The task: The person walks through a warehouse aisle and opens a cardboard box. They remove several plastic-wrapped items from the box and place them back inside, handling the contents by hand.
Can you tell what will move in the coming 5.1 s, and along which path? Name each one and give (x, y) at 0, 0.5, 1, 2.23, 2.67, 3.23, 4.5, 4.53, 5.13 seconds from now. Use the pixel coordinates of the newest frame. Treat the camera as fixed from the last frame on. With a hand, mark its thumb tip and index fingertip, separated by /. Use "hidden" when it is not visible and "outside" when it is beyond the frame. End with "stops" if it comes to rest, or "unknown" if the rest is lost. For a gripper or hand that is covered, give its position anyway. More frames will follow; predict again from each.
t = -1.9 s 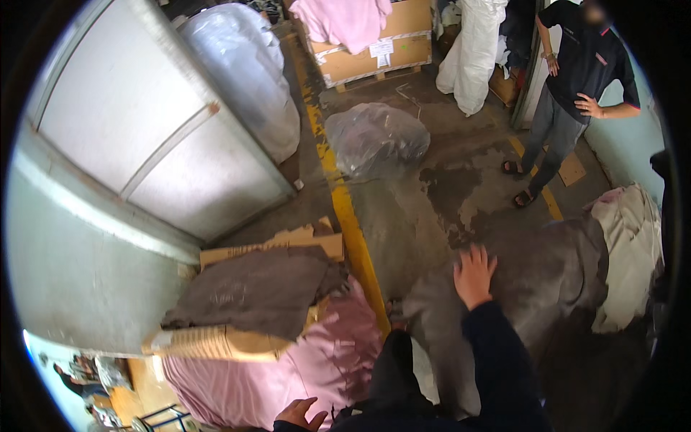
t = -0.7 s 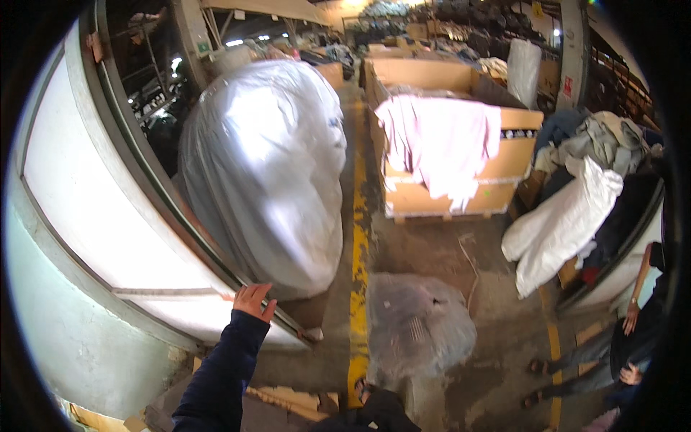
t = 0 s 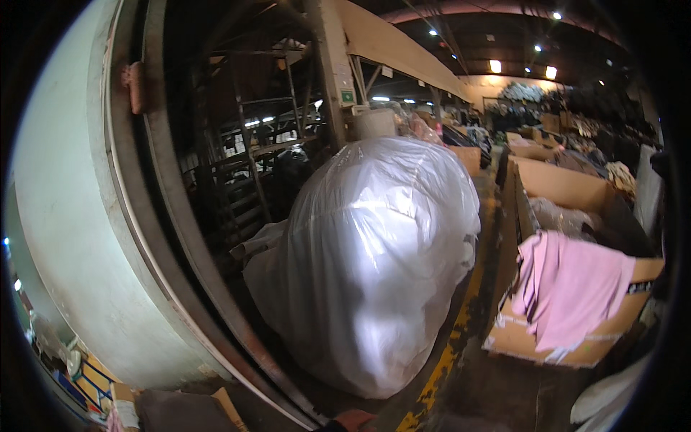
left hand: (373, 431)/(374, 419) (404, 365)/(397, 358) (446, 304)/(442, 304) (453, 173)/(461, 192) (455, 163)/(458, 175) (425, 227)/(420, 232) (455, 173)/(453, 175) (457, 169)/(455, 171) (455, 178)/(455, 180)
right hand: outside (480, 337)/(482, 335) (498, 270)/(500, 263) (490, 263)/(491, 268) (487, 250)/(487, 254) (484, 216)/(485, 220) (489, 176)/(491, 178) (490, 177)/(492, 179) (462, 156)/(462, 157)

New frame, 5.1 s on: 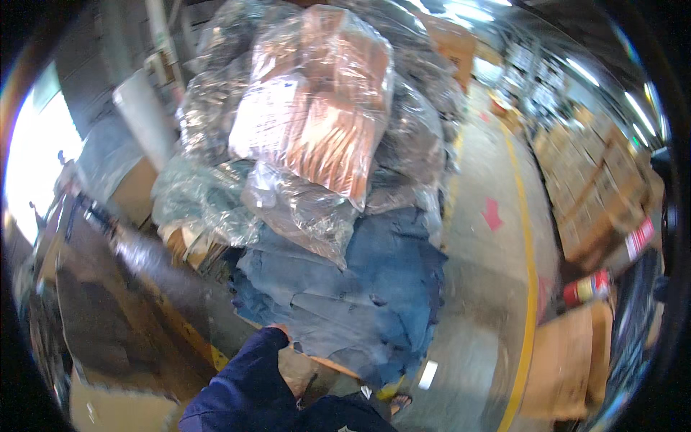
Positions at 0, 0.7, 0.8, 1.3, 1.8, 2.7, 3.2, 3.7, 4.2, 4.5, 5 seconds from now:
left hand: (293, 342)/(283, 336) (476, 306)/(469, 307) (455, 321)/(445, 323) (508, 195)/(502, 196) (496, 178)/(491, 182) (484, 112)/(481, 112) (465, 103)/(464, 104) (471, 89)/(470, 90) (487, 92)/(487, 93) (501, 91)/(501, 93) (498, 88)/(502, 92)
right hand: (467, 411)/(467, 413) (548, 295)/(547, 297) (551, 281)/(552, 280) (537, 210)/(536, 211) (535, 181)/(536, 185) (515, 140)/(515, 143) (500, 109)/(501, 112) (501, 105)/(501, 108) (503, 110)/(503, 112) stops

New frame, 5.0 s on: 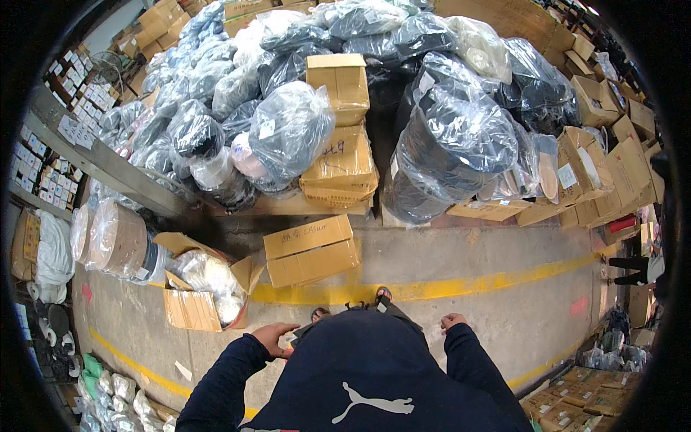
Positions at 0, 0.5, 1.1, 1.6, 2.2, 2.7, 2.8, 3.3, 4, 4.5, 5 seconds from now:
clear plastic bag of gray rolls: (292, 130) (292, 130) (292, 130) (292, 130) (292, 130) (292, 130) (292, 130) (292, 130) (282, 120) (276, 111) (277, 111)
left hand: (293, 355)/(298, 325) (292, 346)/(292, 310) (294, 341)/(296, 309) (294, 341)/(297, 311) (283, 312)/(282, 305) (254, 260)/(249, 251) (256, 240)/(251, 228) (322, 137)/(315, 102) (307, 128)/(311, 124) (296, 114)/(303, 111) (262, 84)/(261, 81)
right hand: (441, 318)/(440, 320) (422, 309)/(422, 310) (422, 308)/(422, 308) (422, 311)/(422, 312) (399, 307)/(402, 306) (388, 266)/(388, 270) (388, 262)/(388, 265) (376, 303)/(377, 306) (322, 187)/(337, 193) (324, 177)/(335, 175) (302, 166)/(322, 160)

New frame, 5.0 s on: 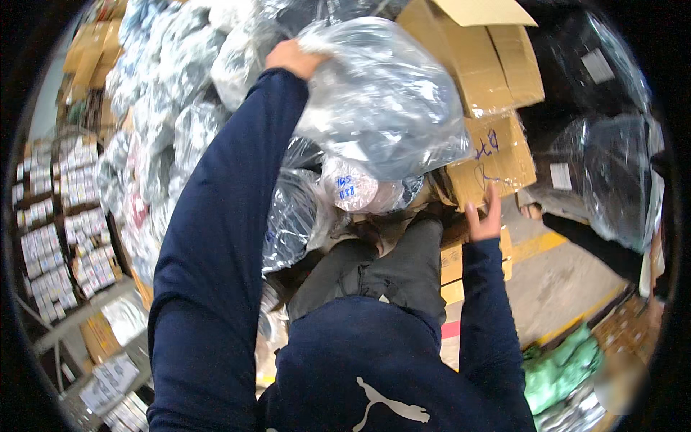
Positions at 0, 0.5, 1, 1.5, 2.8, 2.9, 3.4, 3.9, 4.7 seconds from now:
clear plastic bag of gray rolls: (378, 99) (392, 105) (399, 92) (383, 105) (289, 32) stops
cardboard box with colorful bagged rolls: (478, 54) (478, 54) (478, 54) (478, 54) (467, 59) (460, 45) (475, 43) (477, 49) (479, 76)
left hand: (329, 56)/(314, 48) (340, 46)/(316, 42) (351, 288)/(349, 281) (352, 327)/(350, 326) (355, 164)/(362, 159) (417, 143)/(413, 136) (464, 36)/(455, 29) (432, 67)/(439, 33) (404, 43)/outside
right hand: (466, 204)/(488, 185) (427, 110)/(447, 73) (456, 157)/(472, 119) (357, 86)/(370, 58) (486, 27)/(487, 17) outside (539, 46)/(540, 32) (499, 63)/(502, 58) (532, 88)/(533, 85)

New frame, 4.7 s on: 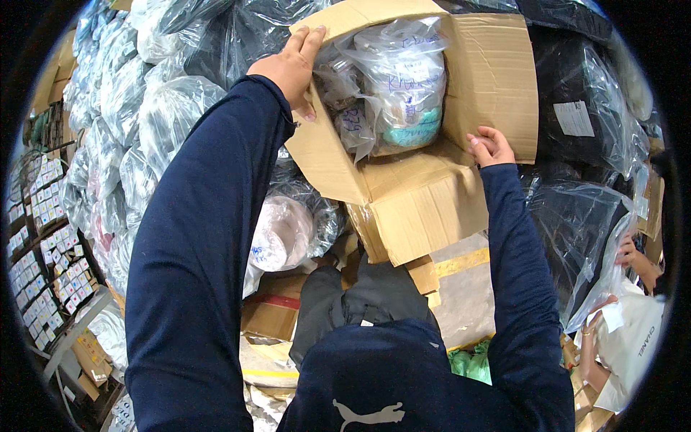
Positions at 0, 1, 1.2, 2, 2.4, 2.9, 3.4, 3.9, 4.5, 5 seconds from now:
cardboard box with colorful bagged rolls: (402, 130) (403, 125) (402, 124) (398, 121) (396, 120) (408, 124) (403, 110) (395, 117) (311, 315) (302, 310)
left hand: (301, 111)/(318, 29) (299, 114)/(313, 27) (295, 111)/(311, 25) (291, 114)/(300, 26) (292, 99)/(309, 32) (306, 106)/(317, 26) (341, 89)/(274, 48) (330, 169)/(320, 170) (239, 378)/(235, 365) (250, 375)/(247, 370)
right hand: (473, 138)/(478, 129) (463, 143)/(467, 132) (463, 141)/(465, 130) (464, 136)/(462, 128) (466, 138)/(465, 129) (416, 79)/(414, 48) (524, 75)/(538, 74) (486, 126)/(496, 121) (431, 369)/(456, 367) (375, 366)/(391, 360)

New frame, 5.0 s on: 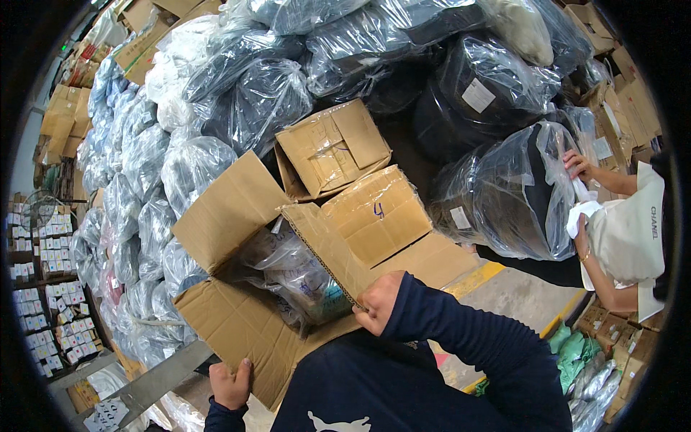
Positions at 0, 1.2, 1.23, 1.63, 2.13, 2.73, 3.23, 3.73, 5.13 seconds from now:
cardboard box with colorful bagged rolls: (294, 283) (323, 232) (322, 232) (329, 223) stops
taped cardboard box with handwritten flaps: (333, 149) (328, 150) (328, 150) (338, 140) (336, 130) (331, 128) (335, 146) stops
left hand: (248, 364)/(246, 362) (329, 201)/(331, 187) (330, 196)/(329, 189) (340, 168)/(326, 174) (295, 126)/(302, 126) (302, 117)/(293, 116) (328, 181)/(325, 182) (325, 167)/(319, 162) (310, 170)/(304, 166)
right hand: (359, 312)/(375, 309) (361, 177)/(364, 174) (370, 180)/(374, 176) (371, 161)/(378, 157) (349, 122)/(342, 109) (369, 191)/(369, 178) (377, 174)/(386, 146) (397, 117)/(407, 104) (369, 178)/(372, 173)

